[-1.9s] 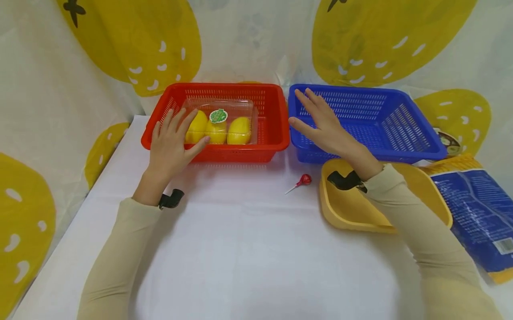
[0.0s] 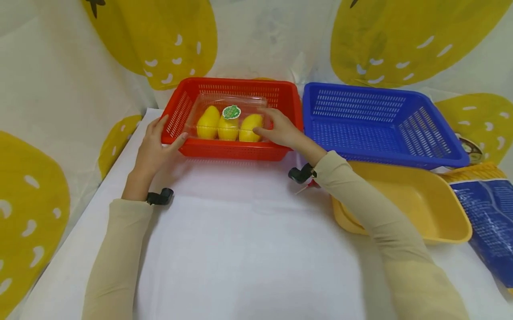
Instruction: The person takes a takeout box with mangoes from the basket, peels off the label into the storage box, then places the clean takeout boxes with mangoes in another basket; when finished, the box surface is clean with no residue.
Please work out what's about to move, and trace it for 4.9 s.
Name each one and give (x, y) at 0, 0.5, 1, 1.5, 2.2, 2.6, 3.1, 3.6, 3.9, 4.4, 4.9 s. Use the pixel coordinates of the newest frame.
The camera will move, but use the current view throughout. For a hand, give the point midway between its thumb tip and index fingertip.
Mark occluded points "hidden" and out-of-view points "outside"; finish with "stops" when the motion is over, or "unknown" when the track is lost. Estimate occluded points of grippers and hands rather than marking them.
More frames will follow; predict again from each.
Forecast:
clear takeout box of mangoes: (229, 119) (229, 119) (229, 119) (228, 120) (228, 119) (228, 116) (227, 109) (222, 106) (223, 101) (225, 99) (229, 97)
round green and white label: (232, 112) (232, 112) (231, 113) (229, 114) (230, 113) (230, 108) (233, 100) (230, 96) (231, 92) (234, 89) (237, 88)
right hand: (260, 118) (262, 120) (261, 121) (262, 120) (263, 117) (264, 114) (269, 108) (267, 105) (270, 102) (275, 99) (280, 98)

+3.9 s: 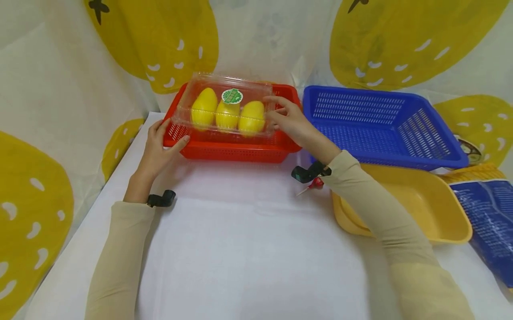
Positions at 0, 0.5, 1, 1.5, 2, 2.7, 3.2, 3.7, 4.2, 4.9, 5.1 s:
clear takeout box of mangoes: (224, 105) (227, 103) (230, 101) (234, 104) (239, 105) (243, 119) (248, 136) (251, 153) (254, 175) (258, 193) (260, 197)
round green and white label: (232, 96) (235, 93) (238, 92) (242, 93) (248, 93) (253, 108) (259, 128) (263, 146) (265, 166) (266, 185) (266, 188)
left hand: (182, 127) (185, 121) (192, 114) (196, 114) (198, 118) (201, 137) (202, 158) (203, 174) (202, 183) (209, 196) (212, 199)
right hand: (270, 105) (275, 103) (280, 101) (285, 102) (293, 105) (302, 125) (308, 151) (315, 172) (317, 191) (315, 208) (313, 209)

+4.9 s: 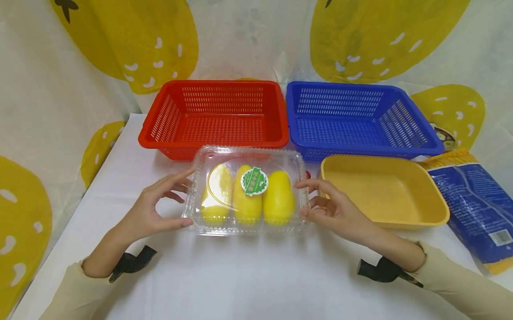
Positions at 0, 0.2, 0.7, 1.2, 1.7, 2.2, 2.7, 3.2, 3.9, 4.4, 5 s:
round green and white label: (254, 181) (255, 185) (253, 184) (252, 184) (251, 183) (251, 183) (251, 183) (251, 184) (251, 184) (252, 185) (266, 181)
left hand: (197, 196) (200, 199) (203, 198) (203, 197) (200, 189) (212, 183) stops
right hand: (304, 201) (301, 202) (298, 200) (296, 199) (297, 191) (277, 187) (269, 182) (267, 184) (265, 182) (268, 179) (283, 176)

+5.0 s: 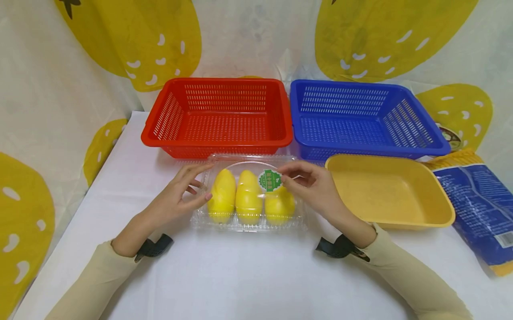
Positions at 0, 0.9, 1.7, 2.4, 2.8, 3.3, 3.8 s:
round green and white label: (270, 180) (324, 185) (348, 190) (363, 194) (367, 194) (363, 198) (363, 198)
right hand: (287, 176) (340, 178) (363, 184) (377, 186) (382, 187) (379, 189) (383, 184)

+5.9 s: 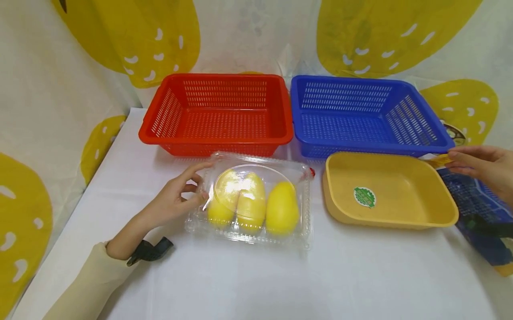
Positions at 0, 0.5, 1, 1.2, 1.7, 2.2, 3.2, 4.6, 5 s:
clear takeout box of mangoes: (252, 197) (260, 196) (271, 188) (276, 182) (290, 171) (309, 149) (334, 114) (356, 98) (354, 107)
left hand: (215, 180) (219, 178) (227, 168) (232, 161) (241, 148) (254, 128) (284, 99) (318, 84) (328, 88)

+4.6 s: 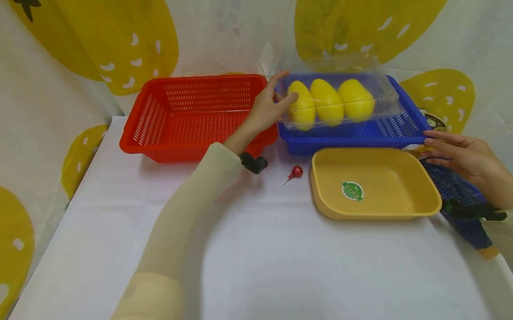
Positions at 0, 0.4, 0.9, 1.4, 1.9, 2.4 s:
clear takeout box of mangoes: (337, 94) (335, 103) (334, 110) (338, 112) (341, 115) (343, 116)
left hand: (299, 81) (309, 85) (318, 89) (320, 97) (322, 108) (322, 115)

